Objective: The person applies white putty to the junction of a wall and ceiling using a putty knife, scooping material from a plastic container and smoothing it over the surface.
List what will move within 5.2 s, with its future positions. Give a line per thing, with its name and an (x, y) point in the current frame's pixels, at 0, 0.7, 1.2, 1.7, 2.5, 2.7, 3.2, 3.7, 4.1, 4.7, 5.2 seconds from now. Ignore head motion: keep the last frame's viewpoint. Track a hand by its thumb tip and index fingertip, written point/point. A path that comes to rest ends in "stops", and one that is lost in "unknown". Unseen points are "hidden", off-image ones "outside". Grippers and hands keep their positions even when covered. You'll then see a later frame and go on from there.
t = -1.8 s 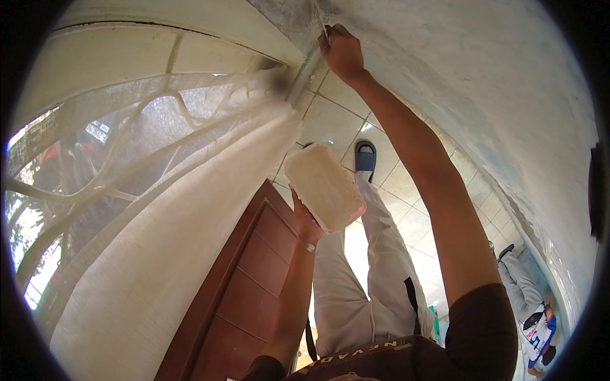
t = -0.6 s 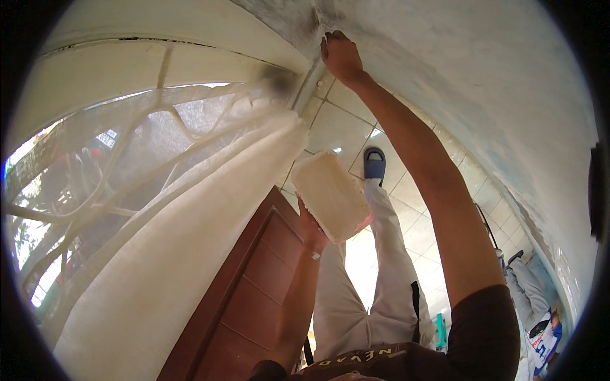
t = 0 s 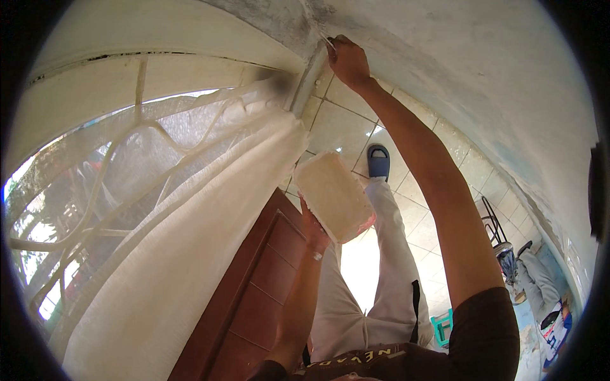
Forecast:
red putty knife: (327, 40) (333, 27) (321, 29) (325, 33) (322, 28) (326, 35) (333, 30) (327, 28) (321, 30) (335, 34) (326, 24)
right hand: (328, 50)/(331, 48) (334, 33)/(335, 30) (323, 40)/(324, 38) (325, 46)/(327, 42) (323, 37)/(328, 39) (329, 47)/(333, 45) (336, 39)/(338, 41) (334, 44)/(335, 41) (325, 47)/(326, 41) (337, 50)/(339, 47) (326, 33)/(328, 30)

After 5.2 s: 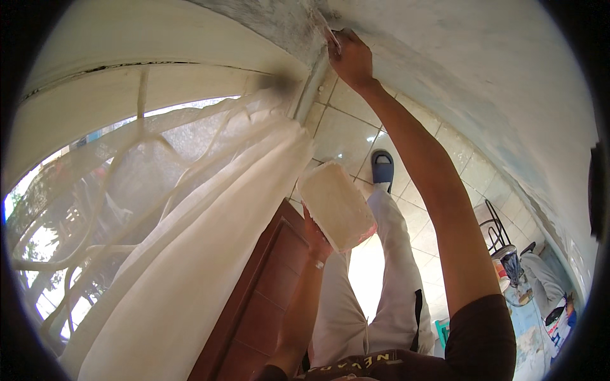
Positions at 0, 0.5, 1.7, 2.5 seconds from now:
red putty knife: (330, 33) (323, 46) (333, 22) (329, 51)
right hand: (330, 42)/(332, 39) (323, 50)/(326, 49) (335, 29)/(340, 32) (330, 63)/(331, 54)

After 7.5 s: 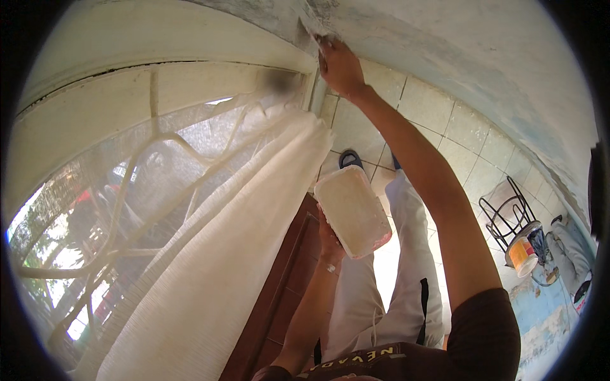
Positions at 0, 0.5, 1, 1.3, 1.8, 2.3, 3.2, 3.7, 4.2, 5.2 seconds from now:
rectangular plastic container of white putty: hidden hidden (352, 209) (351, 210) (349, 210) (352, 230) (469, 356) (515, 328) (509, 346) (440, 277)
red putty knife: (313, 38) (325, 23) (338, 53) (311, 55) (306, 10) (370, 87) hidden hidden hidden hidden
right hand: (323, 54)/(321, 42) (330, 40)/(328, 29) (337, 68)/(335, 54) (323, 68)/(320, 58) (313, 38)/(312, 26) (388, 106)/(386, 92) unknown

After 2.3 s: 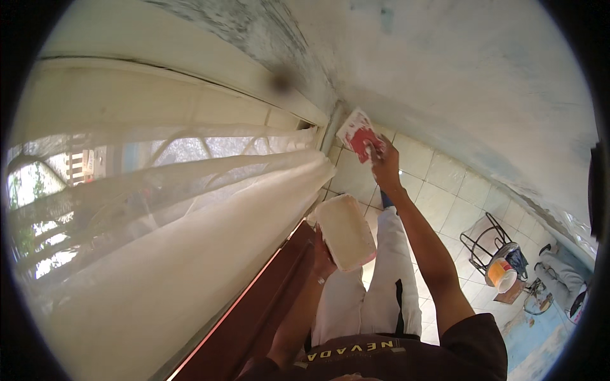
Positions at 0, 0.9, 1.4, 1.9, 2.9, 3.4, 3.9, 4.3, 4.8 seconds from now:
rectangular plastic container of white putty: (344, 232) (409, 226) (428, 207) (435, 224) (385, 198) (337, 219) (334, 228) stops
red putty knife: (359, 134) (468, 274) (449, 277) (483, 281) (474, 198) (372, 88) (318, 47) stops
left hand: (320, 223)/(345, 215) (352, 236)/(407, 190) (375, 228)/(419, 181) (383, 237)/(432, 194) (331, 203)/(372, 165) (298, 220)/(326, 201) (296, 226)/(320, 209) stops
right hand: (369, 146)/(369, 138) (469, 289)/(482, 275) (462, 284)/(467, 265) (490, 290)/(497, 260) (499, 212)/(491, 181) (384, 101)/(384, 91) (325, 59)/(322, 48) stops

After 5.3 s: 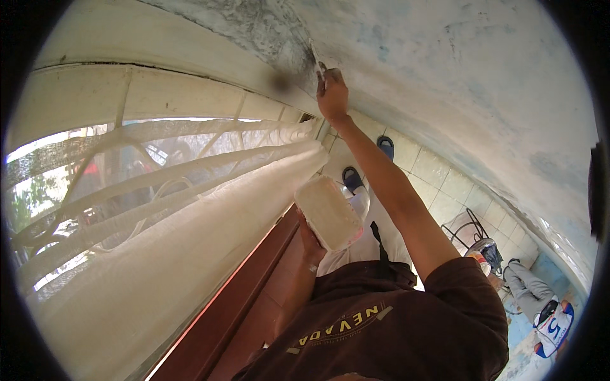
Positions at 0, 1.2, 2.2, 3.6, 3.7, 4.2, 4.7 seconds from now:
red putty knife: (319, 65) (323, 58) (321, 48) (318, 61) (315, 66) (320, 70) (322, 73)
right hand: (323, 78)/(323, 71) (327, 73)/(326, 63) (323, 63)/(323, 51) (321, 73)/(322, 66) (316, 78)/(318, 71) (322, 83)/(323, 73) (321, 87)/(324, 72)

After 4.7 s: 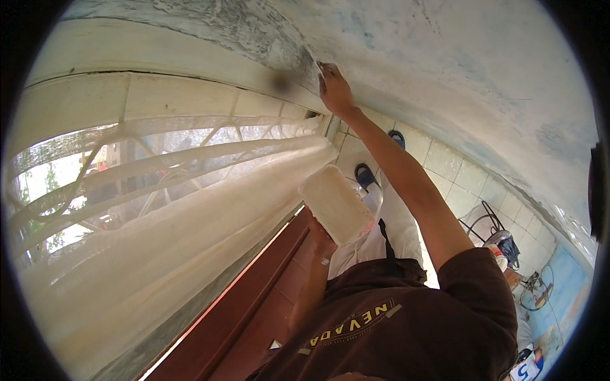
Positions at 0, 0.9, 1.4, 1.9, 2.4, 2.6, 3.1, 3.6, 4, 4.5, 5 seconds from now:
rectangular plastic container of white putty: (335, 206) (338, 212) (336, 210) (339, 220) (347, 212) (341, 210) (339, 206) (329, 195) (351, 166) (348, 173) (347, 167)
red putty knife: (319, 68) (312, 96) (318, 76) (346, 104) (342, 79) (325, 83) (308, 61) (307, 55) (340, 201) (350, 194) (334, 211)
left hand: (307, 206)/(326, 193) (311, 215)/(329, 203) (308, 212)/(328, 200) (313, 221)/(329, 211) (318, 214)/(331, 204) (312, 212)/(326, 199) (307, 209)/(328, 195) (290, 201)/(316, 178) (304, 173)/(342, 149) (308, 178)/(340, 148) (309, 180)/(349, 153)
right hand: (320, 81)/(322, 67) (315, 106)/(314, 93) (323, 86)/(322, 76) (350, 100)/(352, 102) (337, 81)/(334, 83) (327, 79)/(322, 80) (311, 56)/(304, 56) (339, 64)/(332, 59) (350, 212)/(348, 202) (358, 208)/(355, 195) (350, 208)/(352, 195)

